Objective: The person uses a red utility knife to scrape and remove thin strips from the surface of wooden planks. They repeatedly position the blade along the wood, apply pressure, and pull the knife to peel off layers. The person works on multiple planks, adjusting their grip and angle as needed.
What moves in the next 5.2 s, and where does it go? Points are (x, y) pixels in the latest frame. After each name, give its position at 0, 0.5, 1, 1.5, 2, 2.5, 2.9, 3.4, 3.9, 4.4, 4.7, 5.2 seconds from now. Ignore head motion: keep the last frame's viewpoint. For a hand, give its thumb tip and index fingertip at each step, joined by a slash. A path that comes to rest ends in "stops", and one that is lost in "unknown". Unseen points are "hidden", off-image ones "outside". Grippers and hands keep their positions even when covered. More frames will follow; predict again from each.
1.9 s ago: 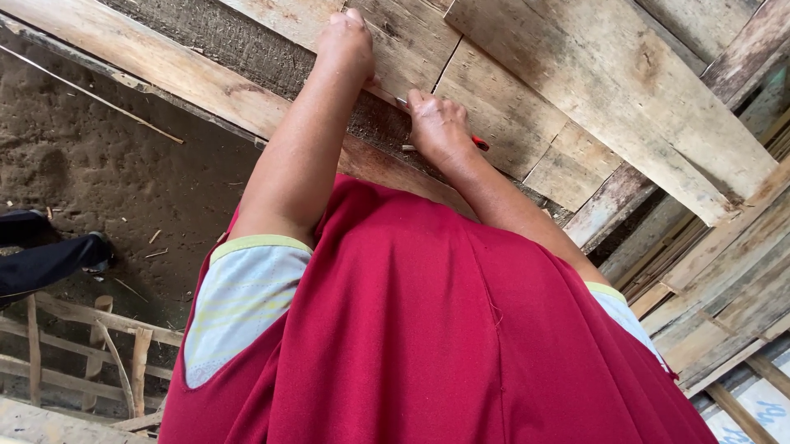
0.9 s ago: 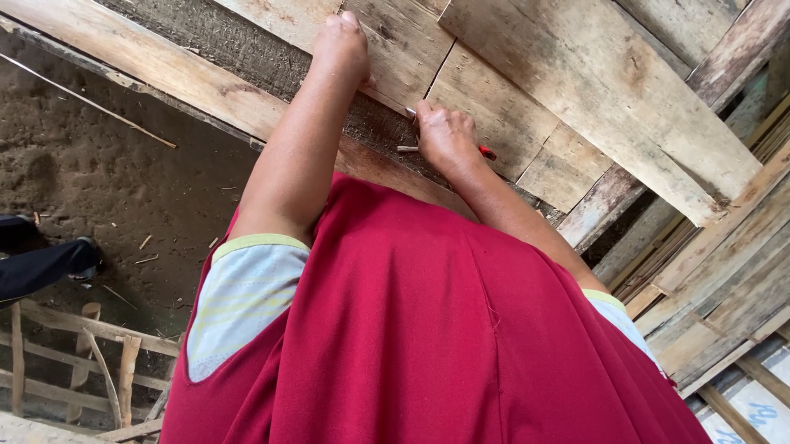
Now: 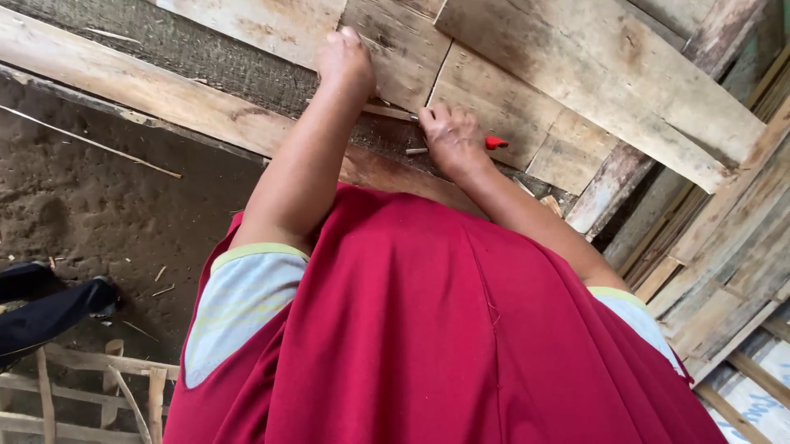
red utility knife: (459, 131) (478, 140) (473, 140) (475, 139) (476, 140) (480, 141) (486, 144) (490, 144) (493, 147) (503, 153) stops
left hand: (381, 89)/(343, 38) (379, 73)/(378, 51) (439, 112)/(415, 77) (428, 105)/(415, 72) (419, 97)/(415, 74) (431, 115)/(415, 73) (435, 114)/(416, 72) (441, 129)/(457, 104) (457, 119)/(458, 103) (438, 120)/(455, 103) (433, 124)/(458, 104) (455, 119)/(456, 98)
right hand: (439, 122)/(417, 90) (454, 130)/(451, 122) (444, 132)/(446, 117) (445, 133)/(448, 119) (453, 128)/(450, 129) (470, 148)/(452, 126) (477, 147)/(461, 131) (477, 143)/(464, 132) (484, 145)/(469, 136) (495, 148)/(479, 142) stops

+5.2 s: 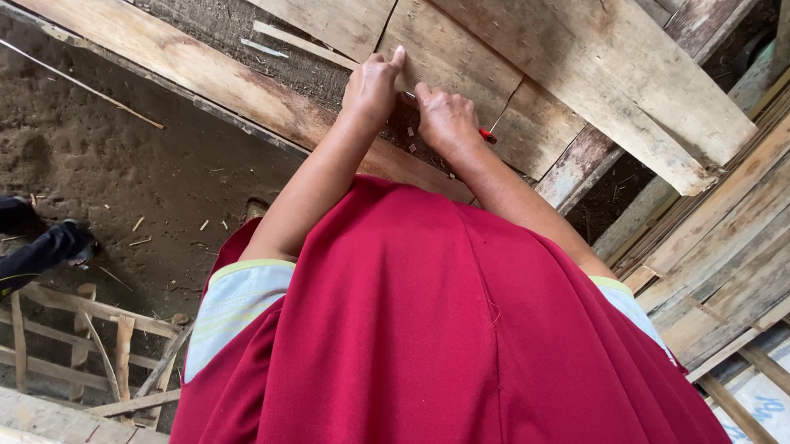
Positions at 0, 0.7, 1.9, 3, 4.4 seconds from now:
red utility knife: (452, 117) (468, 126) (492, 141) (519, 156) (471, 142)
left hand: (396, 70)/(401, 48) (409, 50)/(391, 65) (397, 73)/(400, 49) (397, 76)/(402, 56) (327, 41)/(353, 19)
right hand: (436, 113)/(425, 102) (458, 118)/(444, 108) (482, 131)/(467, 127) (513, 147)/(496, 146) (450, 126)/(447, 106)

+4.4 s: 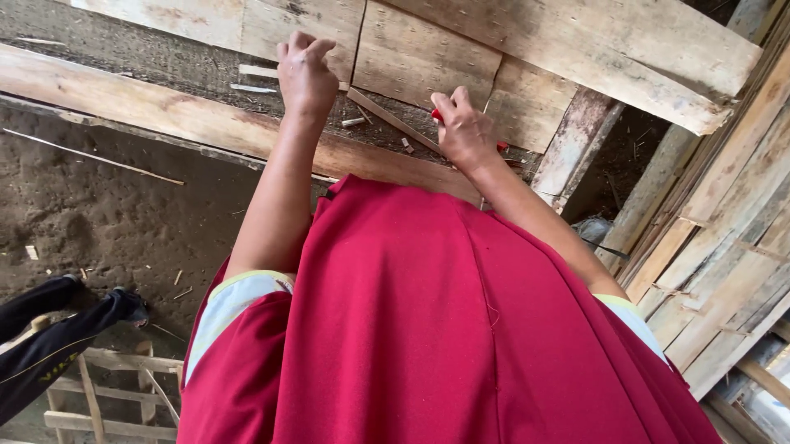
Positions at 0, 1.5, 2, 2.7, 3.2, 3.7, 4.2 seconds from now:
red utility knife: (467, 131) (359, 100) (356, 96) (374, 90) (375, 91) (385, 89) (525, 122)
pale thin wood strip: (291, 76) (291, 76) (291, 76) (326, 136) stops
left hand: (311, 69)/(331, 43) (300, 73)/(292, 56) (301, 69)/(292, 56) (292, 50)/(287, 48) (303, 72)/(288, 47) (321, 65)/(313, 25) (450, 117)/(469, 83)
right hand: (443, 121)/(436, 102) (346, 98)/(332, 88) (358, 101)/(326, 80) (363, 99)/(357, 80) (361, 92)/(352, 60) (370, 82)/(374, 79) (505, 127)/(525, 108)

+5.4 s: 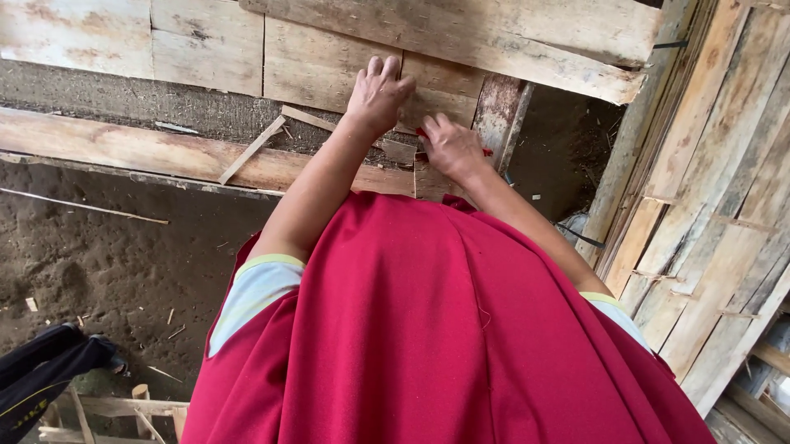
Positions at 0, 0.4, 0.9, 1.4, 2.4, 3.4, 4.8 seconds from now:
red utility knife: (447, 141) (442, 135) (445, 133) (456, 137) (472, 138) (490, 141) (501, 151)
left hand: (395, 111)/(408, 86) (405, 109)/(402, 102) (405, 110)/(407, 95) (398, 106)/(408, 97) (412, 119)/(414, 98) (405, 118)/(413, 97) (400, 115)/(411, 96)
right hand: (419, 138)/(424, 122) (421, 132)/(415, 120) (434, 132)/(412, 121) (443, 139)/(432, 129) (459, 139)/(450, 134) (473, 141)/(461, 132) (486, 149)/(478, 146)

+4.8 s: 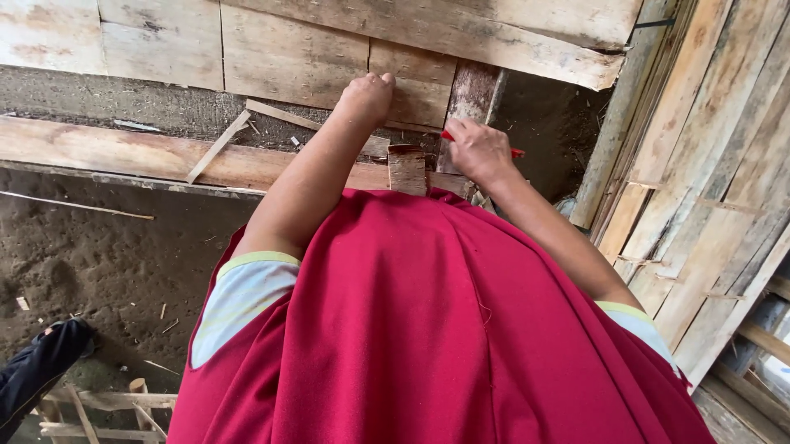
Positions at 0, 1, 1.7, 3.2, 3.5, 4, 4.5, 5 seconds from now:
red utility knife: (476, 143) (428, 151) (385, 152) (415, 168) (412, 208) (488, 288) (433, 195) (431, 181)
pale thin wood strip: (219, 146) (219, 146) (216, 155) (256, 129) (376, 145) (499, 258) hidden hidden
brown thin wood strip: (294, 118) (294, 118) (294, 118) (294, 118) (294, 118) (294, 118) (294, 118) (386, 181)
small veneer offcut: (377, 146) (377, 146) (377, 146) (409, 151) (413, 166) (484, 254) hidden hidden
rectangular veneer offcut: (407, 170) (407, 170) (407, 170) (409, 174) (391, 197) hidden hidden hidden
left hand: (373, 107)/(384, 87) (351, 114)/(362, 109) (246, 135)/(228, 121) (296, 146)/(304, 136) (354, 164)/(362, 157) (468, 278)/(476, 245) (353, 181)/(373, 151) (358, 172)/(369, 160)
right hand: (461, 142)/(453, 138) (406, 156)/(407, 135) (368, 163)/(370, 142) (393, 180)/(411, 164) (390, 203)/(404, 203) (475, 277)/(504, 279) (414, 187)/(419, 170) (414, 178)/(417, 171)

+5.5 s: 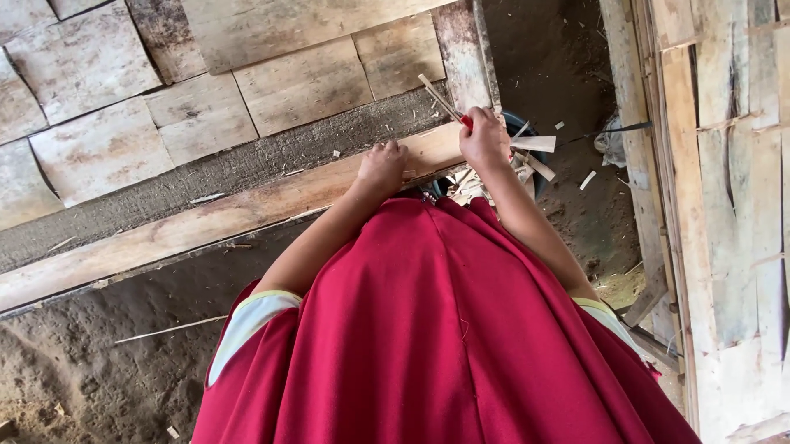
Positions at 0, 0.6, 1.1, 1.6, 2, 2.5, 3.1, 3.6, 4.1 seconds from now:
red utility knife: (479, 131) (540, 179) (510, 137) (383, 58) (407, 31) outside outside outside (325, 38)
long split veneer sheet: (339, 15) (339, 15) (339, 15) (339, 15) (339, 15) (339, 15) outside outside (283, 96)
brown thin wood strip: (442, 100) (530, 139) hidden hidden hidden hidden hidden hidden hidden
left hand: (400, 183)/(400, 156) (507, 173)/(503, 172) (458, 153)/(458, 141) (286, 88)/(264, 69) (276, 57)/(263, 32) (347, 60)/(347, 53) (346, 43)/(354, 45) (349, 52)/(364, 59) (303, 122)/(311, 123)
right hand: (466, 131)/(468, 125) (525, 180)/(530, 177) (491, 133)/(503, 123) (360, 47)/(373, 37) (396, 8)/(415, 7) outside outside outside (296, 54)/(303, 42)

